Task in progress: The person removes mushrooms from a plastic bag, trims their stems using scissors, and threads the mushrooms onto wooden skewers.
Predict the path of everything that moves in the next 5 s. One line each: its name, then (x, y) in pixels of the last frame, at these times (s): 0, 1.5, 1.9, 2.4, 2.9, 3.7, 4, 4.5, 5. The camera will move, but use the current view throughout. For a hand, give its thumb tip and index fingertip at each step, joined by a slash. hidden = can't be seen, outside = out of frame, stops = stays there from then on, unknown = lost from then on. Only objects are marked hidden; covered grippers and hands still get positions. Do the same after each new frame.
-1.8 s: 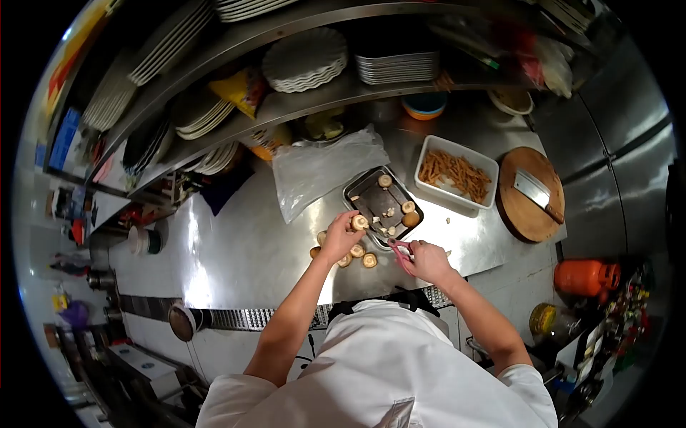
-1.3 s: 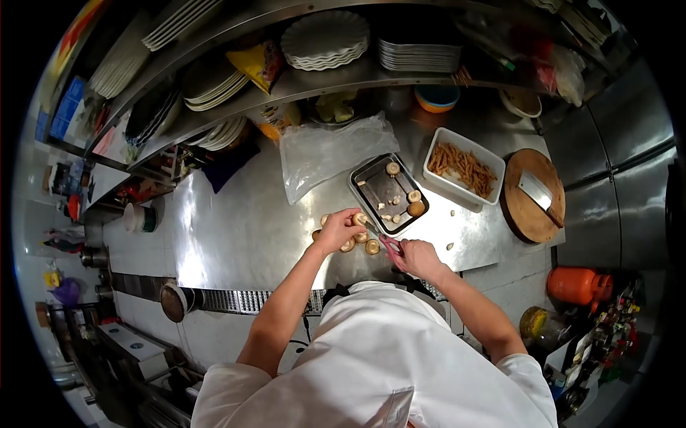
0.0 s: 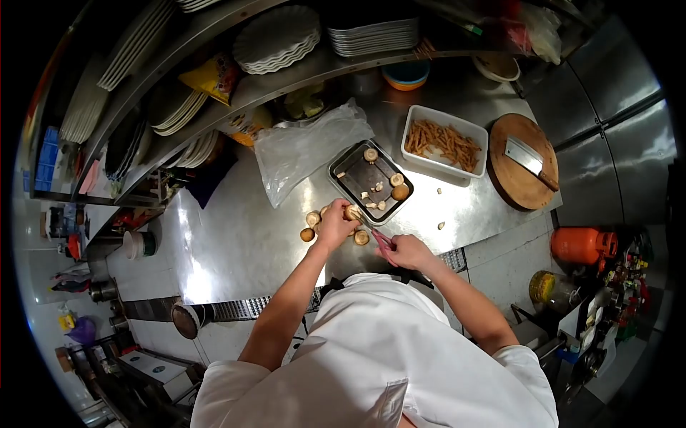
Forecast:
pink-handled scissors: (378, 236) (400, 227) (414, 218) (378, 210) (392, 231) (404, 232) (394, 230) (392, 227) (391, 233)
shiitake mushroom: (352, 213) (322, 227) stops
shiitake mushroom: (397, 180) (397, 180) (397, 179) (348, 192) (364, 205) (374, 205) (372, 204) (359, 204) (334, 202)
left hand: (357, 222)/(347, 206) (377, 198)/(378, 188) (393, 188)/(395, 174) (351, 202)/(342, 188) (368, 215)/(364, 203) (379, 213)/(370, 202) (377, 216)/(366, 203) (366, 213)/(357, 199) (345, 224)/(335, 209)
right hand: (377, 252)/(398, 255) (391, 233)/(399, 247) (408, 231)/(420, 241) (387, 221)/(399, 212) (393, 245)/(410, 248) (397, 237)/(402, 255) (393, 246)/(411, 247) (387, 235)/(397, 253) (384, 239)/(398, 252)

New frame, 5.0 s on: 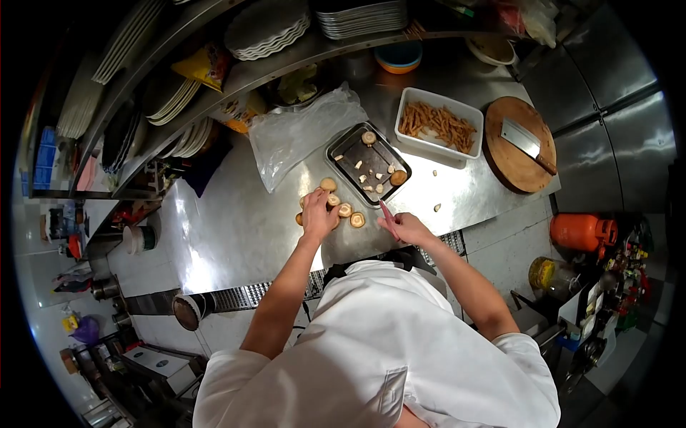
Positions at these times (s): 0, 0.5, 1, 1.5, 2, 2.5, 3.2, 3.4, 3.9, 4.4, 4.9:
pink-handled scissors: (386, 214) (411, 204) (386, 206) (368, 214) (399, 217) (384, 205) (370, 200) (357, 206) (364, 215) (368, 220) (375, 218)
shiitake mushroom: (399, 178) (377, 179) (349, 181) (340, 188) (341, 190) hidden hidden hidden hidden (336, 191) (336, 191)
shiitake mushroom: (369, 138) (369, 138) (369, 138) (369, 138) (369, 138) (368, 137) (335, 183) (325, 197) (332, 198) (341, 202) (334, 201)
left hand: (339, 206)/(329, 192) (398, 180)/(404, 169) (346, 185)/(348, 172) (344, 198)/(338, 183) (345, 193)/(343, 179) (365, 149)/(366, 138) (337, 178)/(340, 178) (318, 189)/(325, 184) (320, 196)/(328, 190) (332, 197)/(341, 196) (329, 195)/(336, 194)
right hand: (378, 220)/(394, 233) (406, 215)/(414, 229) (390, 222)/(407, 220) (374, 227)/(388, 224) (394, 224)/(406, 240) (379, 214)/(392, 225) (367, 217)/(380, 204) (364, 222)/(372, 207) (370, 228)/(381, 219) (378, 234)/(388, 229) (378, 234)/(392, 231)

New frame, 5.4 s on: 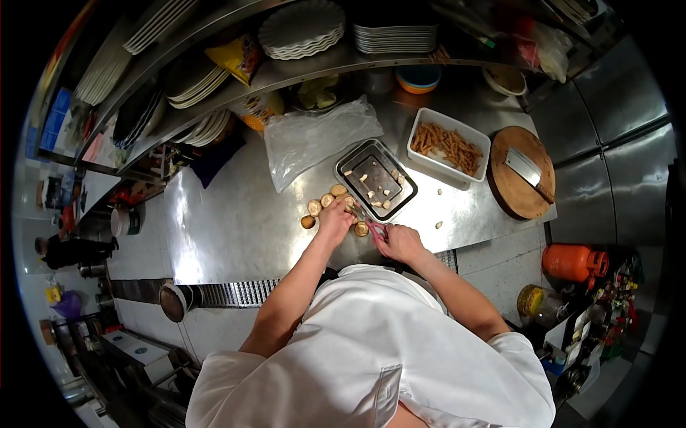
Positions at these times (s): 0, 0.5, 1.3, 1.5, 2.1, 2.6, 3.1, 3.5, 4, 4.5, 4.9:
pink-handled scissors: (373, 226) (380, 221) (398, 193) stops
shiitake mushroom: (349, 205) (336, 205) (331, 209) (340, 205) (335, 207) (335, 213) (356, 187) (384, 155) (344, 186) (312, 212) (291, 229)
bundle of wooden skewers: (439, 55) (439, 55) (439, 55) (439, 55) (440, 51) (445, 49) (450, 47) (456, 48) (464, 130) (342, 188) (279, 217)
left hand: (341, 200)/(350, 197) (331, 201)/(336, 197) (329, 206)/(334, 201) (339, 203)/(343, 200) (336, 202)/(339, 198) (333, 209)/(335, 204) (354, 183)/(358, 182) (383, 150)/(386, 147) (433, 145)/(436, 138) (343, 196)/(347, 187) (290, 227)/(291, 222)
right hand: (376, 240)/(391, 237) (377, 236)/(389, 240) (411, 151)/(414, 154) (442, 74)/(442, 76) (437, 55)/(442, 52) (457, 55)/(458, 54) (451, 61)/(453, 59) (455, 69)/(461, 65) (447, 199)/(437, 190) (370, 233)/(368, 238) (315, 253)/(313, 257)

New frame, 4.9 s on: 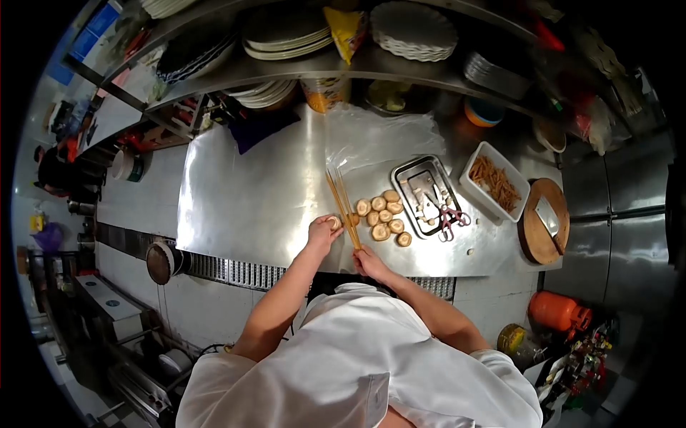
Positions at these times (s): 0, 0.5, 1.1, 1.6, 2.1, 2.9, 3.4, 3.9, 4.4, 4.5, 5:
shiitake mushroom: (334, 223) (316, 224) (322, 214) (347, 204) (365, 192) (361, 171) (366, 175) (376, 183) (378, 183) (380, 183) (395, 200)
bundle of wooden skewers: (344, 210) (326, 215) stops
wooden skewer: hidden hidden hidden (358, 243) (380, 232) (382, 223) (386, 224) (393, 235) (391, 236) (391, 237) (400, 235)
left hand: (334, 220)/(335, 215) (317, 220)/(317, 215) (319, 211)/(321, 210) (343, 203)/(348, 203) (360, 190)/(366, 190) (358, 170)/(363, 170) (364, 174)/(368, 175) (372, 183)/(376, 183) (376, 182)/(378, 182) (378, 185)/(380, 185) (394, 199)/(396, 200)
right hand: (356, 252)/(353, 256) (329, 230)/(339, 230) (347, 224)/(347, 222) (370, 270)/(364, 268) (390, 262)/(380, 260) (389, 237)/(379, 235) (389, 234)/(379, 232) (389, 224)/(377, 223) (388, 225)/(379, 226) (390, 223)/(380, 225) (397, 216)/(387, 221)

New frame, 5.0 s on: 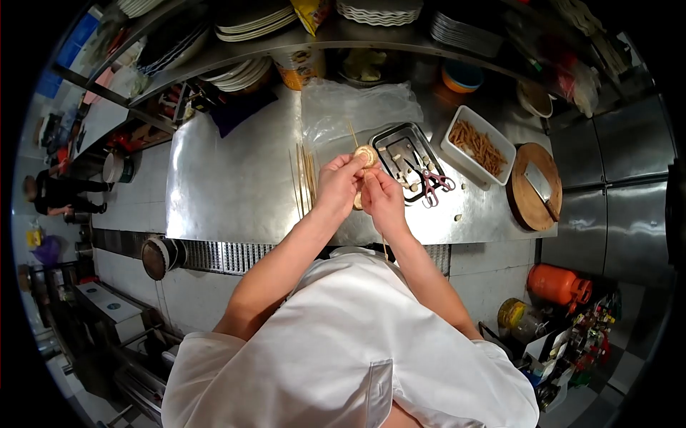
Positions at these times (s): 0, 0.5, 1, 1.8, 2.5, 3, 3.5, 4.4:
shiitake mushroom: (364, 157) (373, 162) (387, 182) (372, 188) (367, 187) (369, 184) (371, 184) (389, 165)
shiitake mushroom: hidden hidden (330, 187) (339, 163) (338, 130) (342, 128) (346, 129) (378, 145)
wooden skewer: (372, 193) (379, 196) (392, 204) (380, 212) (375, 209) (377, 208) (378, 207) (394, 195)
left hand: (363, 155)/(366, 158) (371, 159)/(374, 163) (351, 185)/(354, 185) (339, 156)/(346, 158) (335, 126)/(343, 128) (339, 125)/(346, 125) (342, 125)/(350, 125) (347, 141)/(355, 142)
right hand: (367, 174)/(357, 179) (374, 176)/(365, 182) (387, 196)/(377, 197) (376, 202)/(365, 205) (372, 204)/(359, 207) (373, 201)/(360, 203) (374, 202)/(362, 204) (389, 183)/(376, 183)

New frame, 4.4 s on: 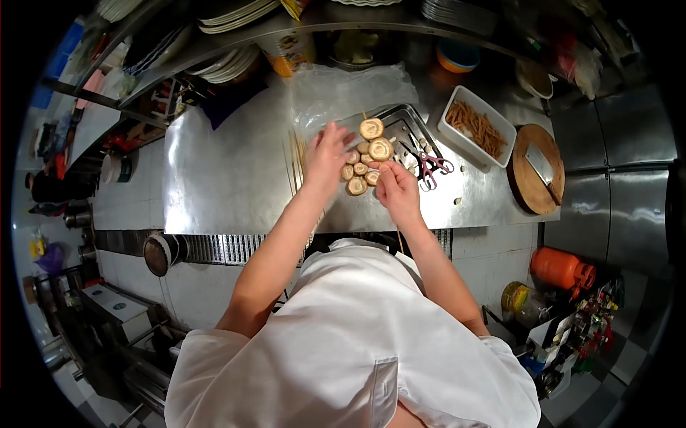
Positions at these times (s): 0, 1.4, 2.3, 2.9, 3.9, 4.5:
shiitake mushroom: (347, 172) (318, 127) (330, 118) (308, 132) (246, 152) (218, 105)
shiitake mushroom: (381, 149) (352, 177) (354, 159) (331, 162) (260, 183) (245, 138)
shiitake mushroom: (371, 128) (338, 160) (341, 140) (320, 147) (255, 167) (237, 119)
wooden skewer: (387, 180) (361, 194) (363, 179) (343, 178) (269, 200) (260, 162)
left hand: (336, 125)/(345, 126) (316, 123)/(322, 125) (327, 116)/(336, 118) (291, 131)/(318, 127) (236, 154)/(255, 149) (215, 107)/(233, 94)
right hand: (382, 167)/(368, 168) (359, 194)/(348, 198) (360, 177)/(350, 180) (348, 192)/(342, 177) (315, 177)/(322, 178) (316, 194)/(317, 187)

